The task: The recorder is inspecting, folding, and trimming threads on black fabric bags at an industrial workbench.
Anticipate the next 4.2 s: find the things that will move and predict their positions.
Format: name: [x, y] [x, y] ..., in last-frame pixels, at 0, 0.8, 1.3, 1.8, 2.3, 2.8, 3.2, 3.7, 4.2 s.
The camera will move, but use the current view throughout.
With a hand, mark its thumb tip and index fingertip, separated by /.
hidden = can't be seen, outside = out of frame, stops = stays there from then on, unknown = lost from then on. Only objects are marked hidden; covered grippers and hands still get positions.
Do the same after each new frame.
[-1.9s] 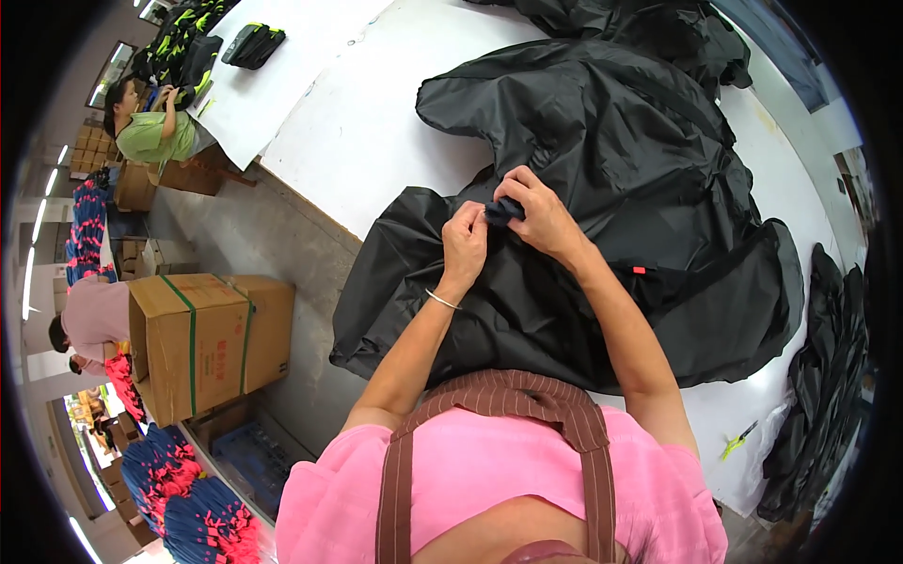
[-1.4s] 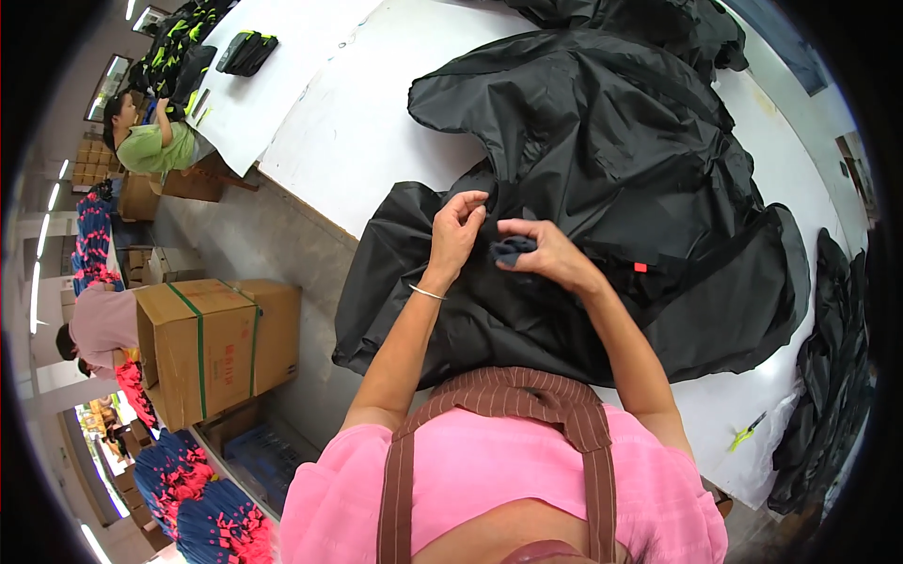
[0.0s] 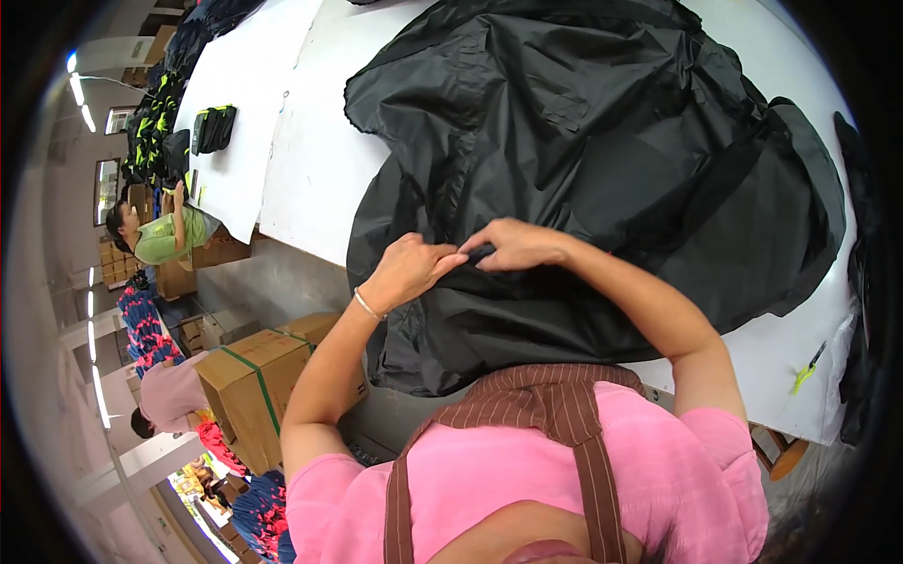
large black fabric bag with red tag: [578, 190] [595, 178] [616, 169] [610, 164] [619, 177] [610, 186] [609, 185] [607, 193] [612, 192]
small dark blue cloth: [480, 255] [652, 210] [672, 164] [648, 167] [690, 276] [674, 212] [677, 204] [678, 203] [653, 208]
left hand: [463, 262]/[456, 253] [622, 165]/[624, 144] [613, 161]/[608, 160] [610, 152]/[607, 148] [641, 168]/[633, 154] [647, 216]/[635, 193] [646, 199]/[649, 191] [640, 189]/[649, 182] [641, 190]/[644, 181]
right hand: [476, 264]/[458, 248] [639, 206]/[635, 199] [654, 166]/[662, 148] [660, 173]/[651, 154] [689, 278]/[683, 260] [669, 216]/[671, 200] [672, 205]/[673, 189] [676, 207]/[679, 198] [653, 217]/[658, 202]

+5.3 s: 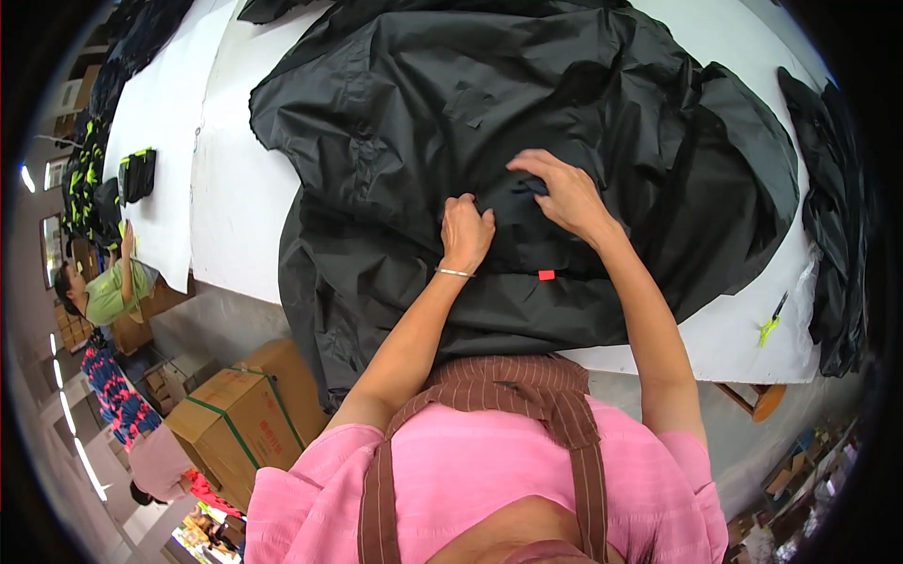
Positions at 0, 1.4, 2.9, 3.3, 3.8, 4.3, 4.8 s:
large black fabric bag with red tag: [515, 183] [501, 195] [523, 203] [524, 199] [523, 197] [520, 194] [539, 183]
small dark blue cloth: [531, 189] [528, 174] [579, 279] [577, 270] [549, 233] [546, 247] [587, 252]
left hand: [485, 210]/[471, 198] [513, 213]/[507, 214] [538, 253]/[543, 232] [537, 236]/[537, 232] [532, 242]/[533, 238] [535, 237]/[533, 238] [561, 220]/[559, 216]
right hand: [545, 197]/[524, 174] [533, 179]/[531, 163] [587, 285]/[586, 267] [586, 278]/[582, 259] [555, 240]/[558, 222] [560, 242]/[560, 228] [586, 253]/[593, 242]

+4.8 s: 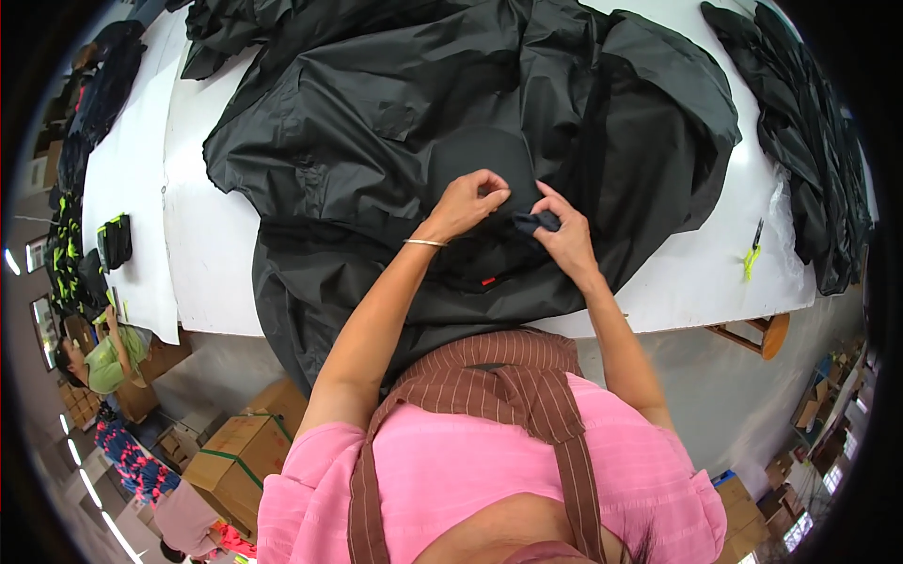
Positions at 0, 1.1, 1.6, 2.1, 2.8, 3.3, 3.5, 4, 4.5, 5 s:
large black fabric bag with red tag: [473, 169] [479, 157] [484, 158] [482, 157] [464, 178] [431, 190] [408, 198] [396, 202] [392, 192] [399, 189]
small dark blue cloth: [535, 223] [558, 218] [561, 216] [562, 206] [539, 179] [335, 280] [354, 291] [374, 256] [401, 224] [397, 228]
left hand: [503, 199]/[502, 196] [537, 186]/[509, 186] [520, 181]/[503, 182] [523, 176]/[505, 179] [456, 240]/[444, 220] [357, 397]/[314, 384] [352, 403]/[306, 391] [322, 346]/[281, 340] [293, 288]/[285, 303] [297, 247]/[277, 254]
right hand: [534, 224]/[538, 212] [566, 227]/[568, 212] [566, 225]/[568, 209] [568, 214]/[566, 197] [540, 179]/[534, 166] [354, 274]/[323, 278] [363, 291]/[334, 291] [384, 263]/[368, 260] [411, 233]/[394, 228] [404, 237]/[387, 233]

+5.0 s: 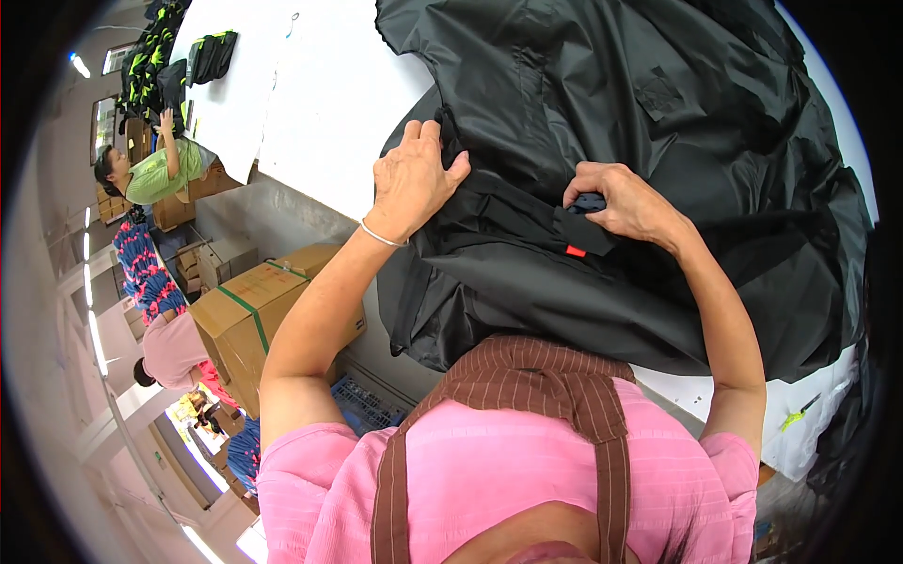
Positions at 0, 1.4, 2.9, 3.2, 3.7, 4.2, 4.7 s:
large black fabric bag with red tag: [614, 169] [592, 173] [601, 187] [616, 178] [626, 154] [671, 165] [696, 174]
small dark blue cloth: [587, 204] [475, 144] [601, 114] [623, 103] [726, 106] [726, 158] [683, 273]
left hand: [460, 155]/[430, 149] [450, 172]/[461, 172] [376, 253]/[361, 241] [416, 228]/[376, 223] [383, 51]/[368, 60] [608, 58]/[628, 35] [601, 203]/[575, 164]
right hand: [589, 218]/[573, 202] [484, 143]/[471, 125] [585, 101]/[570, 84] [609, 86]/[599, 70] [717, 77]/[709, 73] [722, 132]/[705, 126] [670, 270]/[650, 253]

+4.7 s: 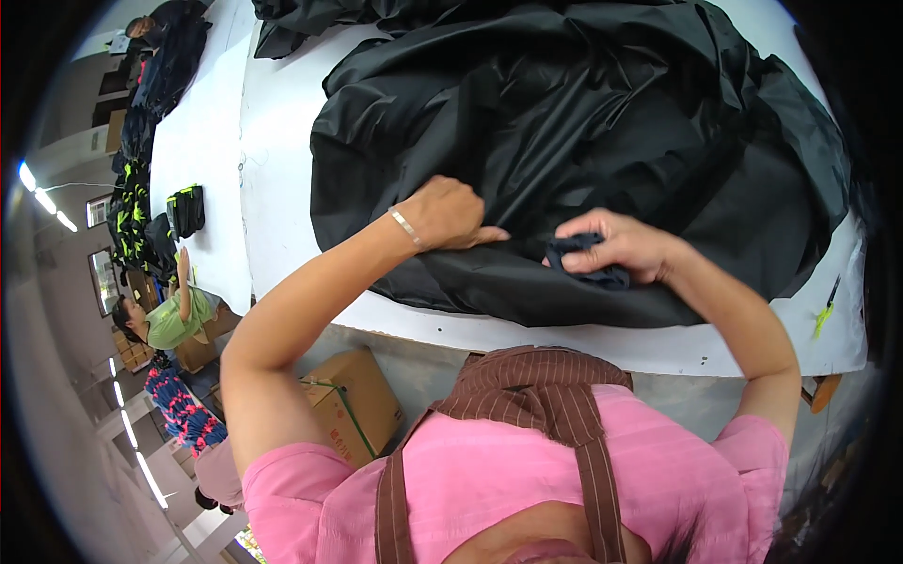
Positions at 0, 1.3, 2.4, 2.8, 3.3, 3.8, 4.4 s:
large black fabric bag with red tag: [578, 162] [557, 182] [538, 187] [534, 193] stops
small dark blue cloth: [584, 259] hidden hidden hidden hidden hidden [492, 281]
left hand: [503, 237]/[475, 215] [397, 240]/[409, 225] [381, 254]/[395, 243] [373, 256]/[389, 242] [374, 261]/[390, 247] [372, 266]/[391, 245] [386, 280]/[402, 269]
right hand: [564, 265]/[549, 258] [428, 176]/[426, 170] [408, 187]/[409, 167] [409, 200]/[427, 193] [412, 221]/[417, 218] [414, 197]/[422, 194] [495, 296]/[489, 291]

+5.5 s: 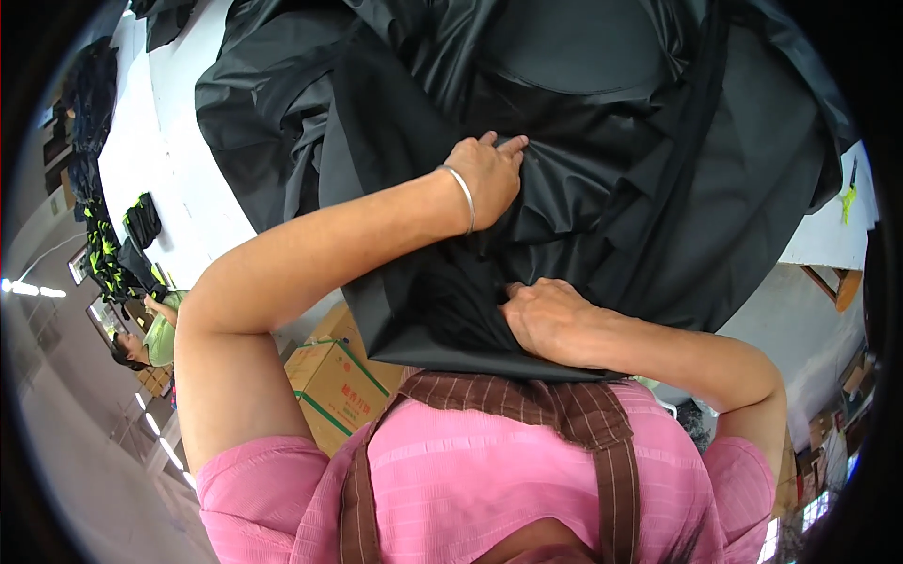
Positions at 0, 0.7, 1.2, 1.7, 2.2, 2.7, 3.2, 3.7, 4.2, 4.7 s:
large black fabric bag with red tag: [536, 155] [532, 145] [527, 136] [523, 142] [509, 155] [515, 149] [504, 142] [499, 142] [485, 131] [484, 119]
left hand: [479, 208]/[513, 154] [507, 250]/[540, 229] [510, 244]/[523, 231] [503, 290]/[508, 263] [461, 314]/[459, 303] [428, 324]/[429, 319] [484, 237]/[503, 199] [408, 321]/[435, 271] [402, 299]/[393, 271] [386, 307]/[378, 280]
right hand: [513, 319]/[520, 326] [568, 209]/[579, 190] [576, 162]/[575, 151] [620, 196]/[599, 181] [507, 167]/[508, 157] [508, 93]/[506, 79] [544, 221]/[534, 209] [483, 255]/[472, 223] [475, 170]/[481, 165] [498, 209]/[508, 201]

